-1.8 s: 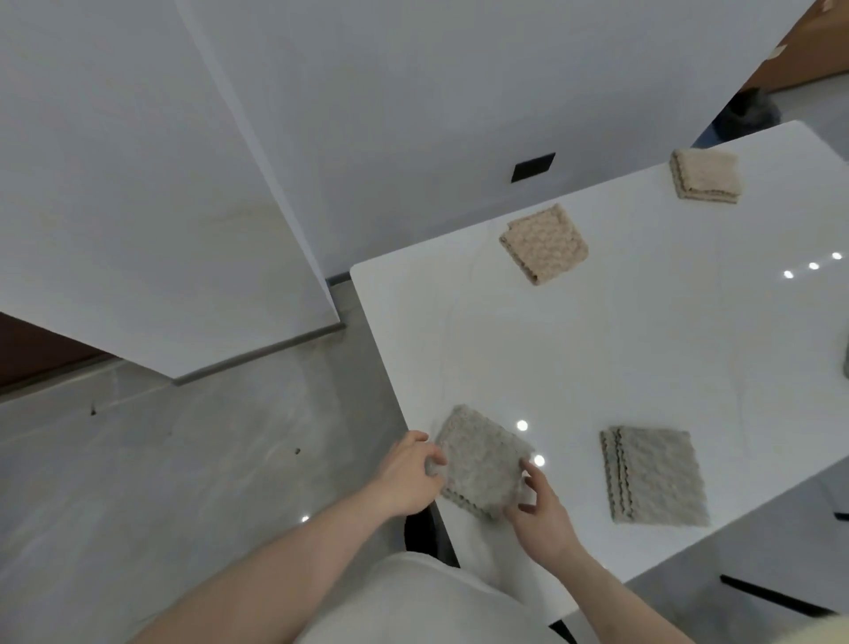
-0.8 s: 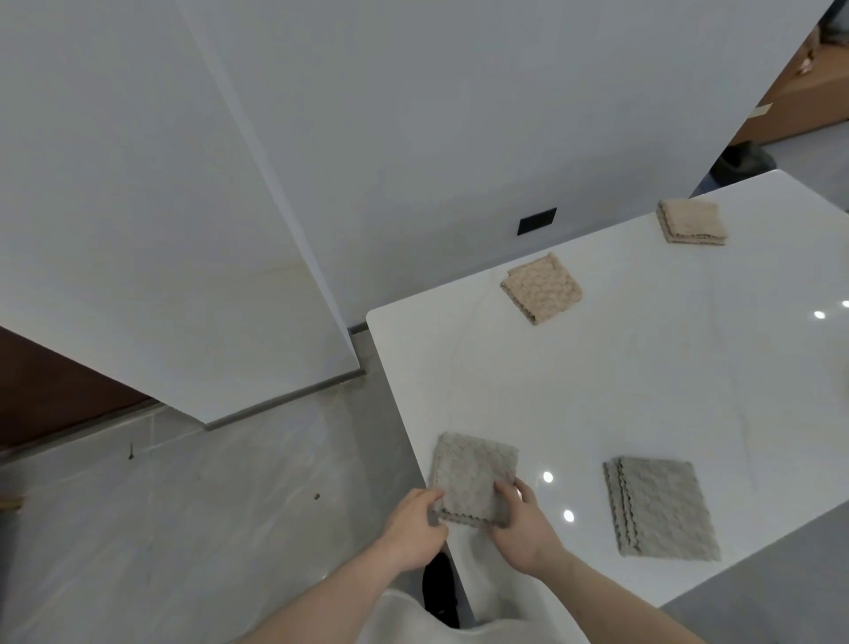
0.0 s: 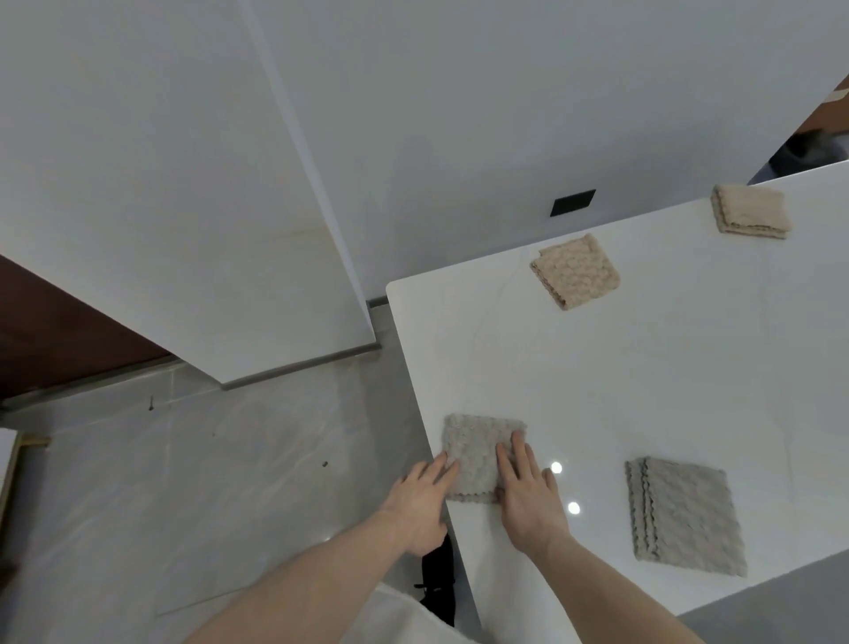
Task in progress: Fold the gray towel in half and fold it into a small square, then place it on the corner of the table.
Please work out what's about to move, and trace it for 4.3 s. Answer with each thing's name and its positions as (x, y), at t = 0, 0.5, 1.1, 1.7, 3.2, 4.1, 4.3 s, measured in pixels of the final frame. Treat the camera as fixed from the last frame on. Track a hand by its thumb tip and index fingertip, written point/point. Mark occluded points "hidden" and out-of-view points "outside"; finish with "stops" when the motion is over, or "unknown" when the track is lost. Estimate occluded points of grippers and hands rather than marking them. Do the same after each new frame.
folded gray towel: (483, 457) (486, 453) (474, 432) (464, 416) (463, 419) stops
left hand: (439, 521)/(455, 457) (457, 478)/(468, 430) (451, 469)/(449, 418) (441, 456)/(435, 416) (434, 467)/(450, 423) (414, 524)/(423, 468) (447, 525)/(456, 466)
right hand: (508, 488)/(507, 439) (504, 527)/(508, 469) (502, 487)/(503, 431) (482, 439)/(489, 399) (504, 465)/(487, 419) (501, 534)/(499, 473) (513, 549)/(509, 486)

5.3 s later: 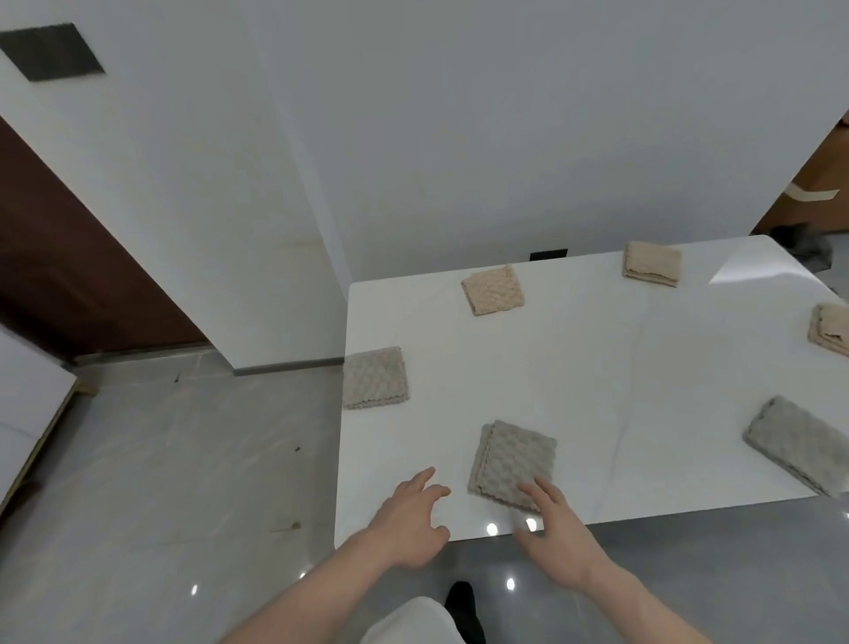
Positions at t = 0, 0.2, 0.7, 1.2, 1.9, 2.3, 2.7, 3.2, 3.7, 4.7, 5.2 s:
folded gray towel: (513, 466) (513, 466) (517, 468) (528, 473) (528, 474) (539, 490) (532, 486) (533, 482) (536, 489) stops
left hand: (438, 527)/(447, 485) (462, 507)/(466, 470) (498, 482)/(485, 461) (543, 504)/(525, 489) (539, 508)/(523, 479) (528, 512)/(518, 488) (520, 527)/(512, 487) (528, 500)/(518, 458) (522, 513)/(509, 464) (525, 525)/(514, 481) (530, 533)/(524, 490)
right hand: (519, 528)/(519, 483) (535, 516)/(535, 474) (570, 495)/(562, 457) (632, 485)/(609, 452) (580, 505)/(561, 484) (597, 526)/(568, 486) (561, 518)/(550, 486) (573, 518)/(550, 482) (590, 515)/(557, 475) (582, 521)/(555, 476) (588, 540)/(572, 506)

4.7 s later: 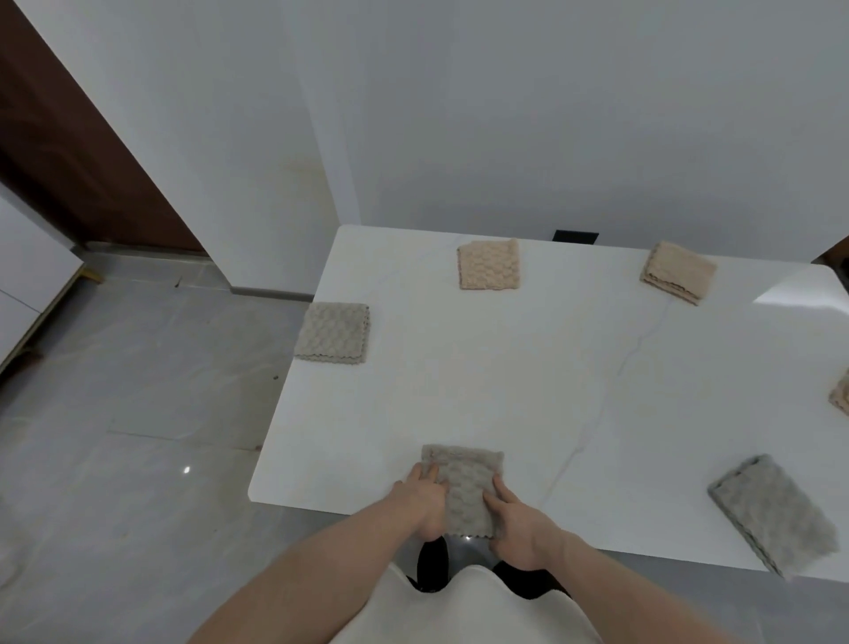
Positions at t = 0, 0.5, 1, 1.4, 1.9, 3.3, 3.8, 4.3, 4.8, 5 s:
left hand: (436, 522)/(444, 473) (435, 534)/(447, 487) (434, 540)/(446, 495) (458, 530)/(470, 487) (575, 544)/(578, 503) (766, 558)/(738, 524) outside/(796, 540) (835, 581)/(792, 543) (789, 579)/(757, 537) (766, 577)/(739, 538)
right hand: (494, 535)/(485, 480) (490, 559)/(490, 516) (508, 558)/(494, 513) (532, 560)/(508, 506) (651, 579)/(628, 524) (845, 554)/(795, 506) outside/(823, 492) outside/(815, 528) (836, 557)/(807, 496) (818, 551)/(782, 490)

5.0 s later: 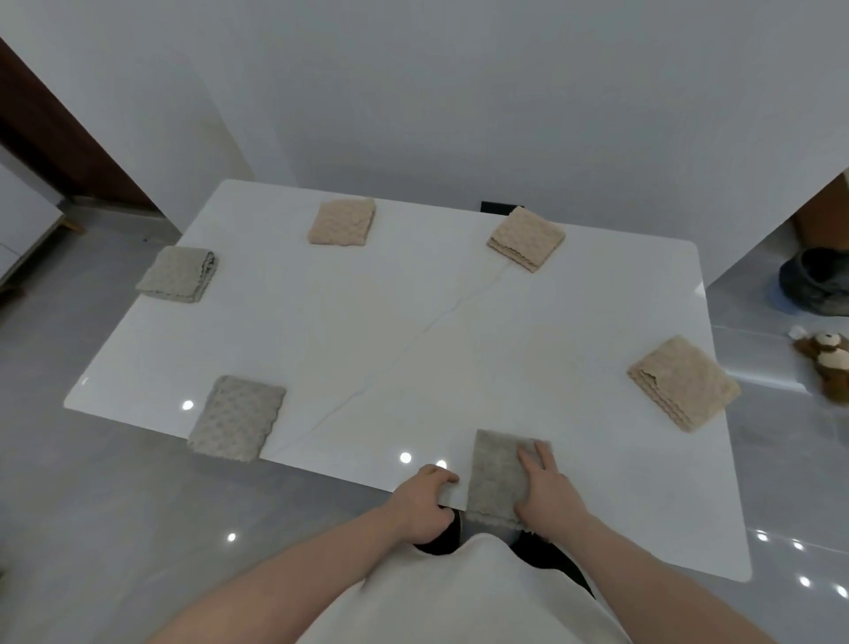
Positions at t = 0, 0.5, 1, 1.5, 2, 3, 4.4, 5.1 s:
left hand: (449, 512)/(457, 481) (482, 503)/(504, 453) (483, 499)/(499, 440) (485, 480)/(501, 439) (457, 488)/(480, 440) (474, 502)/(483, 441) (544, 486)/(521, 474) (622, 467)/(579, 441)
right hand: (522, 500)/(522, 445) (529, 512)/(537, 455) (536, 501)/(537, 445) (539, 499)/(536, 445) (523, 491)/(522, 446) (534, 511)/(525, 481) (659, 487)/(647, 467) (762, 459)/(740, 440)

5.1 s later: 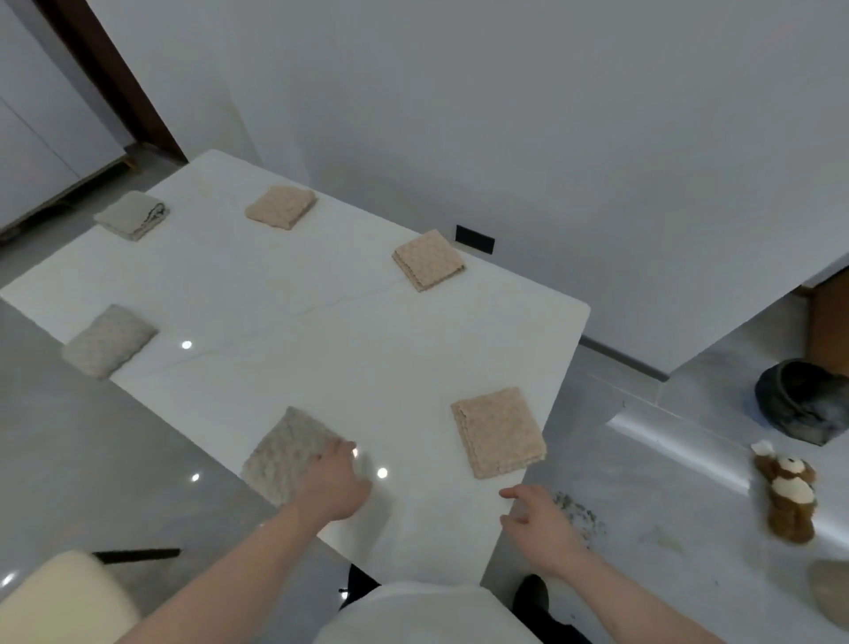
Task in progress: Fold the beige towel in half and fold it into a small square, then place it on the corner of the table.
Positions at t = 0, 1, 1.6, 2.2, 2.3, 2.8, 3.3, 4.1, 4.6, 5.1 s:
folded beige towel: (499, 432) (499, 432) (498, 431) (507, 410) (509, 411) (509, 409) (503, 412) (504, 426) (502, 425) (497, 419)
left hand: (367, 479)/(352, 446) (495, 478)/(476, 454) (501, 472)/(480, 455) (511, 441)/(504, 421) (502, 437)/(496, 413) (492, 449)/(485, 414) (496, 461)/(488, 419) (486, 471)/(491, 423) (497, 455)/(489, 418) (498, 425)/(484, 398)
right hand: (506, 519)/(501, 497) (566, 467)/(557, 442) (540, 462)/(528, 441) (551, 419)/(534, 391) (555, 432)/(532, 404) (545, 430)/(525, 399) (540, 421)/(512, 389) (549, 445)/(514, 408) (537, 440)/(515, 404) (520, 424)/(512, 392)

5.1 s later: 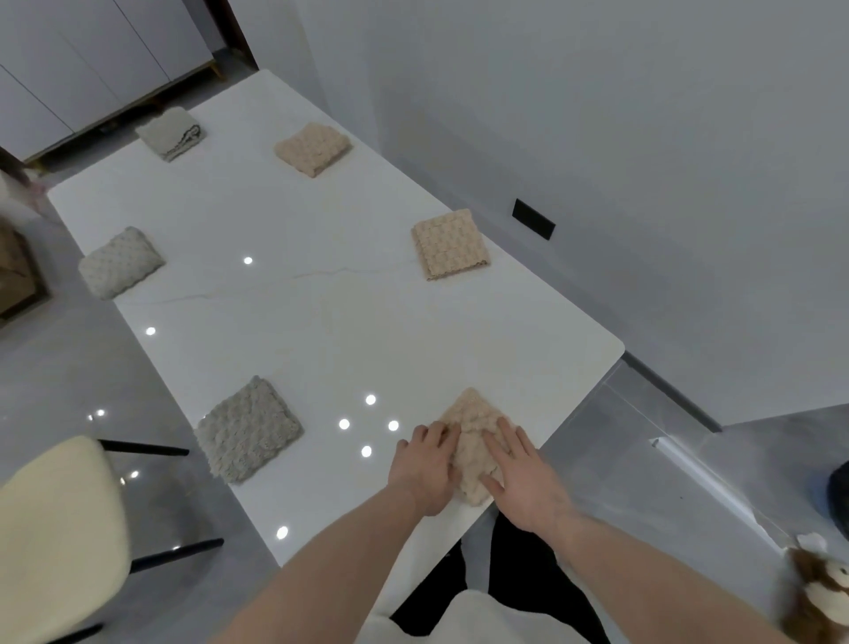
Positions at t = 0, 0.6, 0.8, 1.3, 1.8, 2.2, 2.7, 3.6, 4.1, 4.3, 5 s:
left hand: (456, 464)/(454, 426) (426, 474)/(449, 433) (429, 469)/(454, 427) (435, 464)/(448, 436) (503, 409)/(502, 380) (537, 352)/(526, 329) (473, 310)/(460, 288) (452, 284)/(423, 260) (451, 285)/(424, 260) (451, 285)/(424, 261) (446, 254)/(430, 231)
right hand: (482, 470)/(488, 428) (502, 466)/(491, 437) (506, 462)/(495, 434) (519, 463)/(510, 433) (576, 401)/(563, 373) (596, 340)/(578, 318) (548, 292)/(534, 272) (481, 266)/(474, 243) (468, 237)/(455, 213) (468, 241)/(459, 219) (468, 248)/(470, 221)

